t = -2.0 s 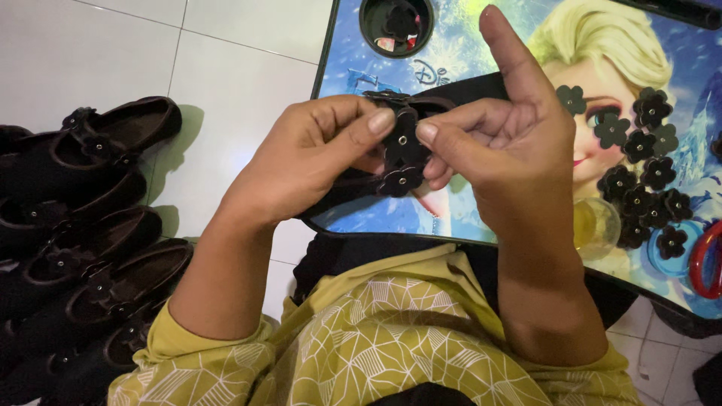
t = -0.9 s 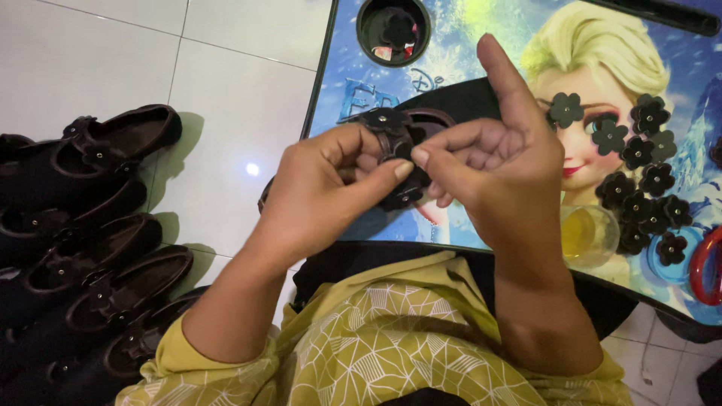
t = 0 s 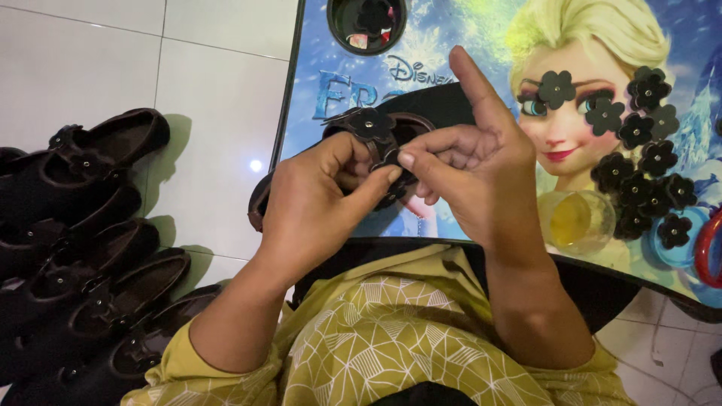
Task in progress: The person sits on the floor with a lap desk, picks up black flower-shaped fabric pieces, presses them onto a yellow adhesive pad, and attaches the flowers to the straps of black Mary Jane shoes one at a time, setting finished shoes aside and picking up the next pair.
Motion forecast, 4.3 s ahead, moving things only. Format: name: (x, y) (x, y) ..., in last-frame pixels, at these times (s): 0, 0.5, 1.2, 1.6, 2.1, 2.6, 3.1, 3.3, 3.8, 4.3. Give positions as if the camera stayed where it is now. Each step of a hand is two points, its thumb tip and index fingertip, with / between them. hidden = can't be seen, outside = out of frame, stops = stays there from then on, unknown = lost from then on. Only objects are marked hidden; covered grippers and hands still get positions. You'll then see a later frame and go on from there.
black Mary Jane shoe with flowers: (375, 147) (375, 143) (373, 141) (371, 141) (369, 143) (367, 142) (366, 142) (365, 145) (370, 146) (393, 145)
left hand: (392, 175)/(366, 174) (388, 161)/(364, 160) (385, 159)/(362, 159) (396, 174)/(375, 156) (389, 202)/(371, 183) (389, 196)/(370, 181) (387, 198)/(365, 184) (396, 213)/(364, 186) (392, 196)/(371, 190) (377, 152)/(390, 112)
right hand: (411, 156)/(463, 57) (403, 192)/(470, 111) (399, 196)/(451, 113) (404, 196)/(463, 109) (405, 188)/(484, 114) (404, 189)/(470, 107) (404, 189)/(481, 109) (470, 180)/(571, 122) (471, 180)/(577, 128) (384, 175)/(483, 126)

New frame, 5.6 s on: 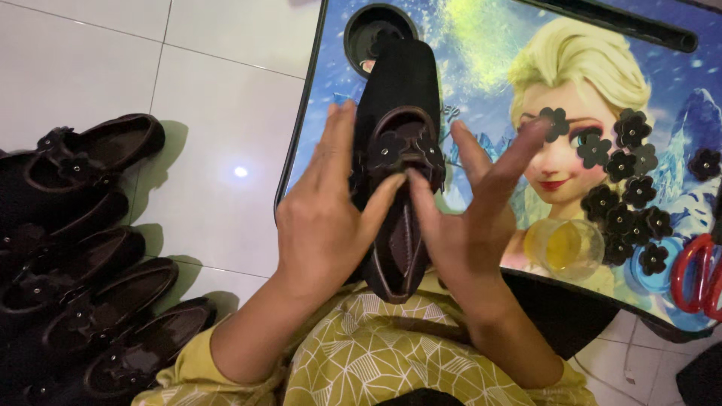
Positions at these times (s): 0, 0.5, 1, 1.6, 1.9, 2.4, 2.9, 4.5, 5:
black Mary Jane shoe with flowers: (398, 164) (413, 153) (435, 118) (80, 197) (92, 206) (98, 221) (98, 221) hidden hidden
plain black Mary Jane shoe: hidden hidden hidden hidden hidden hidden hidden outside (391, 47)
left hand: (393, 178)/(344, 107) (383, 178)/(347, 110) (366, 123)/(323, 75) outside outside outside outside outside (292, 31)/(287, 3)
right hand: (419, 174)/(538, 126) (437, 156)/(530, 111) (465, 124)/(434, 98) (395, 170)/(403, 168) (438, 171)/(520, 155) (417, 200)/(494, 156) (402, 239)/(471, 182) (355, 260)/(398, 177) (541, 325)/(591, 266)

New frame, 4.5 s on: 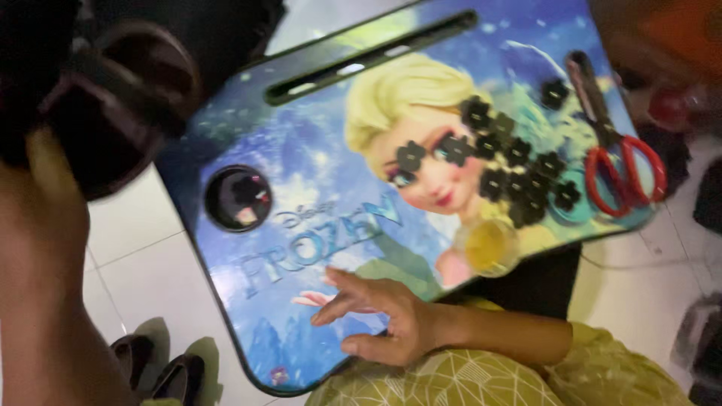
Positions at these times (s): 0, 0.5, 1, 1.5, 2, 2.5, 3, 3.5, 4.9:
plain black Mary Jane shoe: (152, 79) (262, 163) (254, 191) (312, 194) stops
plain black Mary Jane shoe: (28, 62) (161, 126) (189, 131) (214, 147) stops
black fabric flower: (411, 156) (411, 156) (411, 156) (411, 156) (404, 164) (427, 184) (438, 175) (426, 168) (450, 166)
black fabric flower: (455, 148) (455, 148) (455, 148) (455, 148) (455, 148) (455, 148) (453, 150) (467, 149) (421, 155)
left hand: (68, 129)/(40, 106) (180, 207)/(160, 196) (180, 215)/(159, 177) (380, 193)/(385, 166) (389, 189)/(388, 172) (409, 202)/(404, 182) (401, 174)/(408, 165) (400, 168)/(408, 156) (432, 186)/(432, 168)
right hand: (350, 347)/(332, 270) (527, 296)/(534, 218) (531, 246)/(568, 195) (461, 199)/(502, 131) (509, 166)/(576, 111) (467, 190)/(491, 137) (437, 170)/(451, 94) (470, 141)/(502, 54) (488, 206)/(501, 161)

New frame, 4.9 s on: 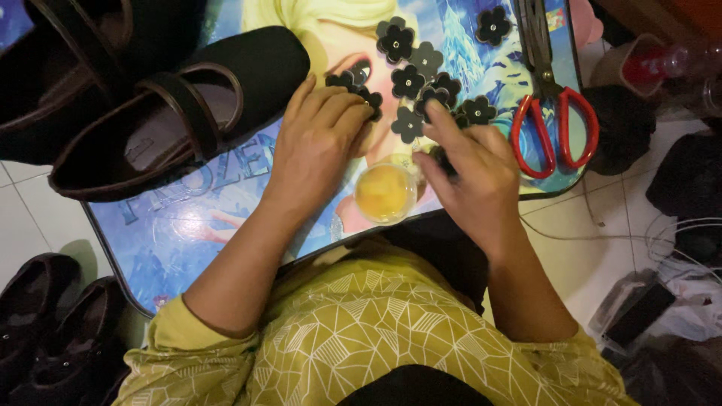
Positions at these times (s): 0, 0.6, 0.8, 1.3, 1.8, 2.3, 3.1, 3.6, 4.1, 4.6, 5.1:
black fabric flower: (430, 104) (430, 98) (429, 116) (418, 121) (384, 120) stops
black fabric flower: (395, 41) (395, 41) (395, 41) (395, 41) (395, 41) (395, 41) (395, 41) (395, 41) (396, 37) (411, 78) (423, 57)
left hand: (366, 129)/(367, 109) (364, 134)/(363, 114) (363, 134)/(362, 113) (361, 139)/(363, 121) (346, 131)/(345, 107) (337, 117)/(353, 69) (323, 145)/(321, 124) (326, 143)/(322, 123) (341, 146)/(339, 124) stops
right hand: (421, 157)/(430, 106) (428, 123)/(459, 55) (447, 119)/(490, 46) (440, 119)/(466, 55) (420, 101)/(459, 18) (474, 149)/(533, 65) (428, 182)/(437, 134) (425, 166)/(425, 106) (393, 62)/outside (421, 105)/outside (423, 77)/outside

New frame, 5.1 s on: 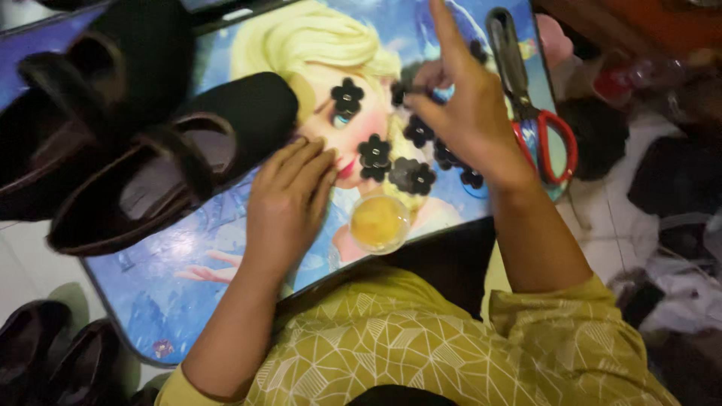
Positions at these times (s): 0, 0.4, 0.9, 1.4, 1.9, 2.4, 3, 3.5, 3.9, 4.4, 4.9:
black fabric flower: (473, 176) (473, 176) (469, 175) (461, 184) (423, 202) (386, 210) (384, 214) (392, 216) (371, 195) (307, 190) (330, 182)
black fabric flower: (408, 88) (442, 92) stops
left hand: (333, 174)/(329, 154) (323, 174)/(320, 154) (315, 171)/(314, 154) (314, 172)/(313, 154) (365, 204)/(361, 169) (379, 210)/(379, 199) (377, 211)/(381, 198) (387, 216)/(388, 202) (365, 201)/(363, 184) (303, 192)/(289, 172) (328, 190)/(318, 172)
right hand: (408, 102)/(448, 3) (471, 151)/(524, 60) (476, 176)/(541, 103) (487, 186)/(538, 109) (448, 201)/(500, 106) (413, 196)/(446, 102) (405, 213)/(454, 107) (424, 179)/(456, 114) (470, 173)/(529, 112) (472, 135)/(526, 68) (430, 164)/(488, 92)

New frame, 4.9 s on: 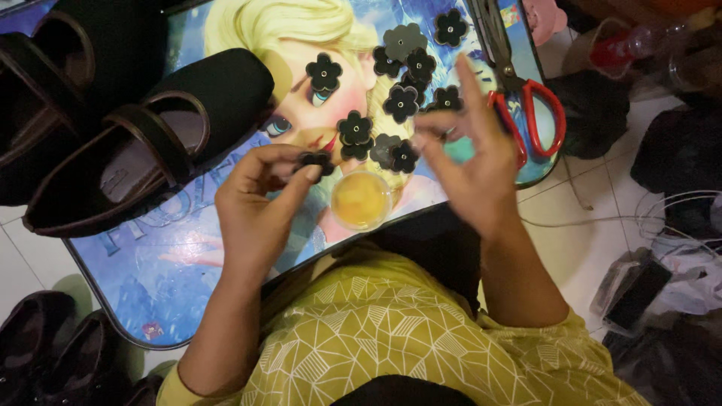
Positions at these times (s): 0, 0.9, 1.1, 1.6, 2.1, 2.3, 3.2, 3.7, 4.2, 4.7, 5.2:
black fabric flower: (354, 127) (362, 125) (363, 121) (361, 122) (337, 131) (353, 147) (371, 187) (367, 189) (363, 179) (368, 182) (347, 174)
left hand: (315, 173)/(304, 155) (358, 134)/(357, 108) (358, 132)/(357, 103) (352, 126)/(346, 106) (325, 131)/(335, 119) (333, 156)/(342, 146) (353, 188)/(332, 126) (347, 188)/(324, 128) (340, 183)/(316, 125) (342, 184)/(324, 128) (296, 177)/(253, 132)
right hand: (418, 144)/(471, 64) (373, 242)/(376, 199) (366, 243)/(372, 193) (373, 256)/(400, 221) (397, 270)/(410, 233) (444, 226)/(422, 206) (415, 188)/(390, 174) (412, 193)/(388, 177) (422, 212)/(402, 183) (432, 195)/(511, 96) (385, 165)/(433, 76)

